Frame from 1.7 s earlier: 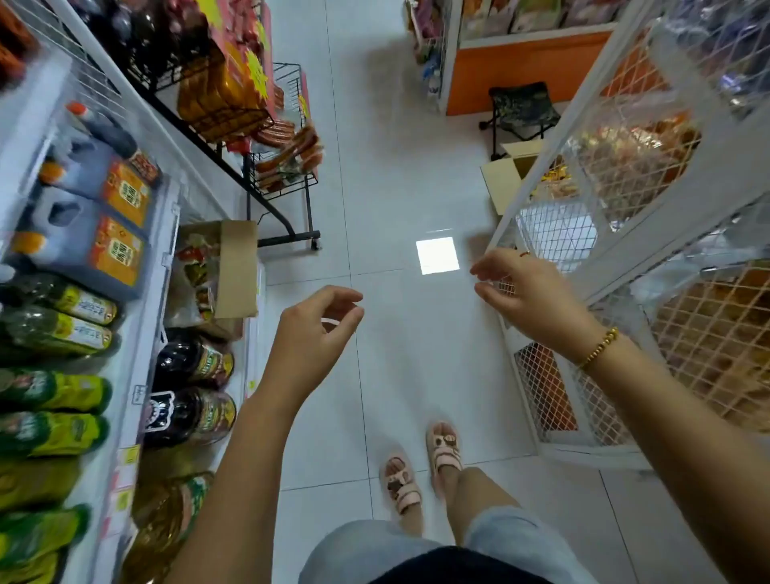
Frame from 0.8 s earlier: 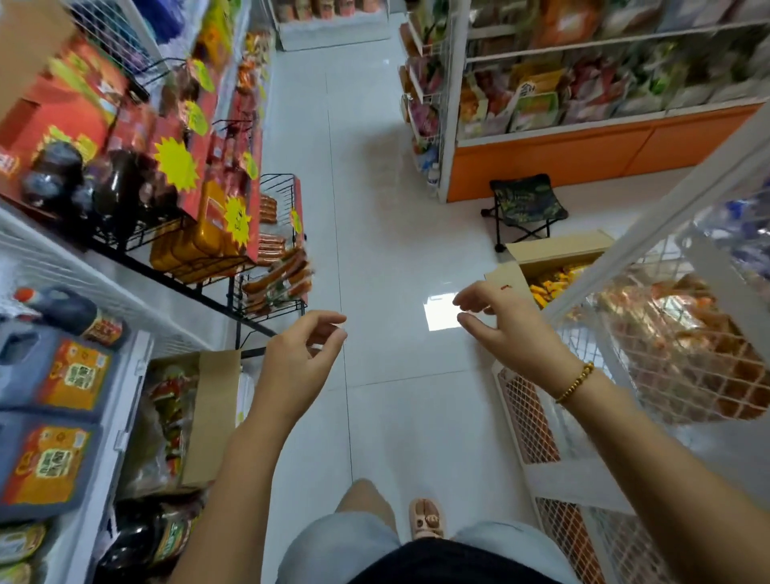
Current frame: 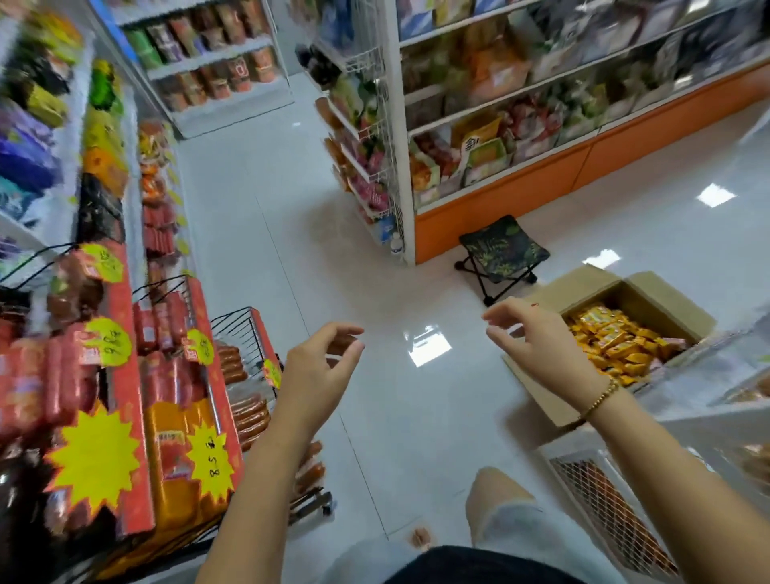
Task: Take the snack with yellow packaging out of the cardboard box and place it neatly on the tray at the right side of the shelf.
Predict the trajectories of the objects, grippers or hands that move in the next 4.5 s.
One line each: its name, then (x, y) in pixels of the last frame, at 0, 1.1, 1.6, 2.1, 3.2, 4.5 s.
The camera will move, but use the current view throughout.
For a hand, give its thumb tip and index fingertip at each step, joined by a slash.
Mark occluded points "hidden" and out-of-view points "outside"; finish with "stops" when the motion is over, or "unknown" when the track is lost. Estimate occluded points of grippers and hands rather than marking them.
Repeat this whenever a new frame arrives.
pair of yellow snack packs: hidden hidden hidden hidden (685, 303) (617, 339)
left hand: (361, 341)/(365, 330) (482, 102)/(488, 99) (552, 106)/(557, 107) (685, 177)/(690, 181) (705, 288)/(709, 286) (648, 314)/(653, 320)
right hand: (488, 327)/(481, 319) (552, 158)/(547, 157) (576, 198)/(581, 195) (637, 261)/(644, 263) (638, 316)/(648, 329) (603, 339)/(628, 353)

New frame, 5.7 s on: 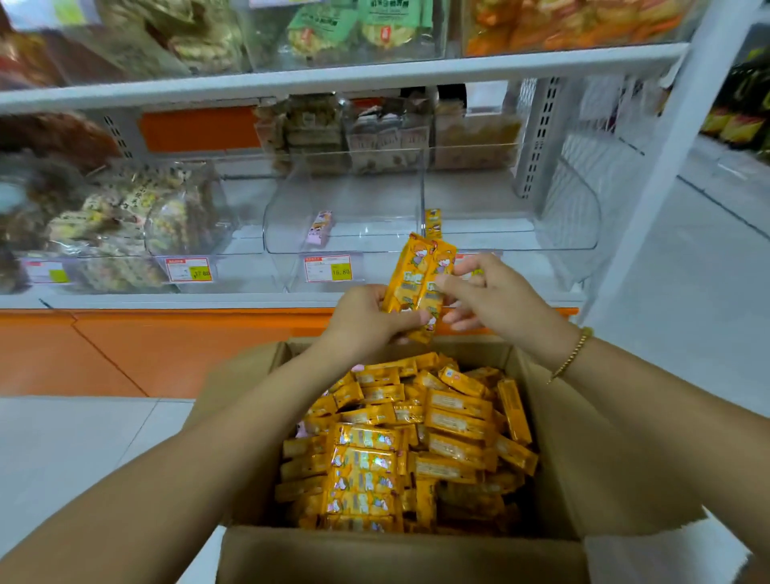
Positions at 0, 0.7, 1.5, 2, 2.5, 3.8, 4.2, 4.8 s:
pair of yellow snack packs: (420, 282) (465, 170) (454, 221) stops
pair of yellow snack packs: hidden hidden hidden (458, 369) (455, 408) (410, 340) (417, 322) (448, 266)
left hand: (426, 316)/(418, 316) (477, 212)/(460, 191) (433, 225)/(425, 200) (417, 245)/(420, 240) (393, 421)/(383, 396) (414, 345)/(430, 351) (415, 331)/(424, 312) (445, 277)/(453, 258)
right hand: (433, 278)/(451, 268) (448, 178)/(470, 171) (462, 210)/(462, 224) (438, 198)/(454, 214) (453, 417)/(467, 362) (416, 366)/(419, 346) (442, 323)/(441, 306) (465, 276)/(475, 255)

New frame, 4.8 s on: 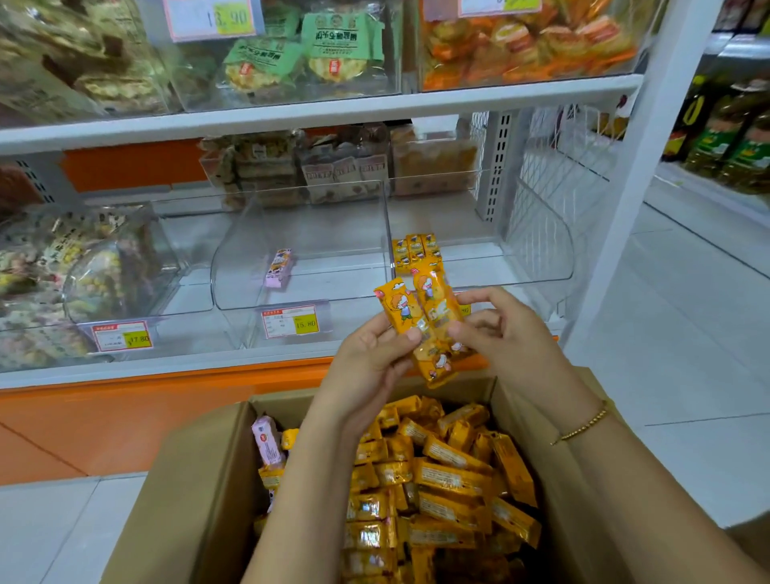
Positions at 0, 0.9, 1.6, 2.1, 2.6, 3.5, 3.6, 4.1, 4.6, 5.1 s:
pair of yellow snack packs: (423, 319) (474, 227) (451, 247) (450, 242) (452, 242) (456, 252) stops
pair of yellow snack packs: hidden hidden hidden hidden hidden (364, 426) (359, 432) (368, 416) (393, 405) (402, 384)
left hand: (421, 332)/(427, 306) (417, 239)/(419, 221) (397, 240)/(394, 229) (396, 241)/(402, 223) (395, 238)/(396, 226) (357, 481)/(351, 475) (359, 481)/(341, 470) (362, 437)/(379, 441) (375, 415)/(394, 402) (384, 399)/(398, 372)
right hand: (443, 327)/(451, 302) (471, 246)/(490, 246) (432, 258)/(451, 248) (397, 269)/(430, 266) (399, 259)/(435, 243) (359, 435)/(386, 396) (348, 439)/(375, 411) (375, 438)/(373, 383) (425, 406)/(402, 377) (433, 390)/(409, 347)

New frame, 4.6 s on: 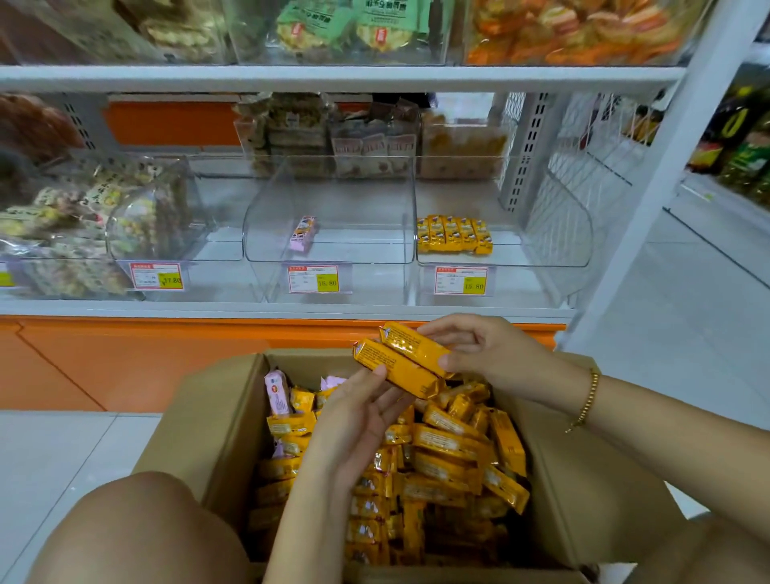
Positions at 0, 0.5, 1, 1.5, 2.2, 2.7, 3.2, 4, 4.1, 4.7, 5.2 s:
pair of yellow snack packs: (404, 359) (415, 341) (459, 266) (504, 214) (502, 229) (507, 236) stops
pair of yellow snack packs: hidden hidden hidden hidden hidden (464, 414) (446, 434) (415, 371) (409, 370) (403, 374) (437, 309)
left hand: (387, 366)/(405, 357) (398, 351)/(412, 330) (445, 271)/(465, 262) (414, 246)/(419, 234) (417, 245)/(421, 226) (399, 290)/(401, 270) (381, 441)/(366, 421) (398, 388)/(411, 393) (393, 384)/(409, 380) (398, 380)/(412, 368) (420, 315)/(426, 297)
right hand: (434, 364)/(416, 334) (443, 350)/(426, 307) (462, 297)/(467, 252) (495, 227)/(512, 216) (500, 235)/(500, 234) (473, 267)/(486, 293) (436, 454)/(451, 412) (411, 393)/(414, 346) (423, 377)/(416, 346) (422, 388)/(416, 348) (462, 336)/(463, 302)

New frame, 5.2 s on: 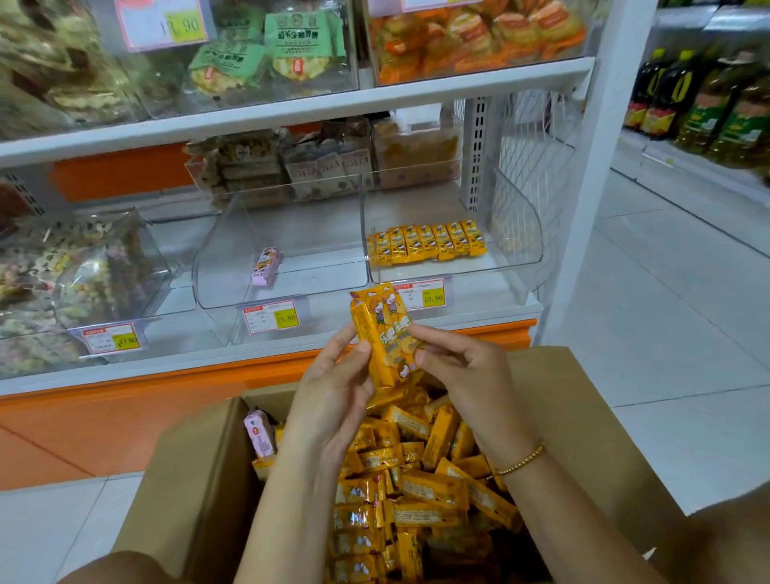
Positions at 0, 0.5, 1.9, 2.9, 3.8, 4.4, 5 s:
pair of yellow snack packs: (385, 334) (430, 260) (394, 271) stops
pair of yellow snack packs: hidden hidden hidden (375, 404) (349, 329) (442, 212) (428, 265)
left hand: (370, 341)/(378, 320) (412, 263)/(410, 250) (356, 340)/(357, 325) (361, 423)/(370, 435) (351, 341)/(349, 321) (388, 261)/(382, 244) (387, 258)/(381, 230)
right hand: (417, 355)/(411, 322) (419, 277)/(435, 240) (392, 315)/(405, 329) (380, 423)/(375, 379) (365, 356)/(367, 318) (448, 232)/(474, 217) (421, 266)/(435, 264)

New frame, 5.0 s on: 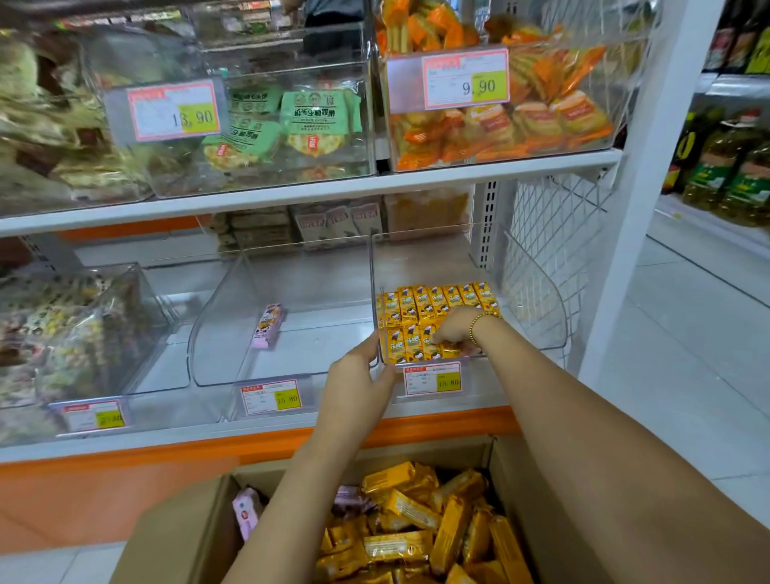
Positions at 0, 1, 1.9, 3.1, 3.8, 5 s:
yellow snack pack: hidden (398, 563) (409, 564) (440, 335) (480, 351) (473, 334)
yellow snack pack: hidden (442, 541) (404, 498) (468, 315) (536, 295) (510, 279)
left hand: (400, 348)/(393, 315) (397, 580)/(392, 550) (423, 564)/(441, 572) (464, 318)/(458, 322) (503, 345)/(476, 339) (503, 266)/(500, 275)
right hand: (433, 341)/(449, 342) outside/(456, 558) (422, 551)/(414, 501) (468, 336)/(468, 341) (540, 306)/(556, 299) (515, 298)/(514, 269)

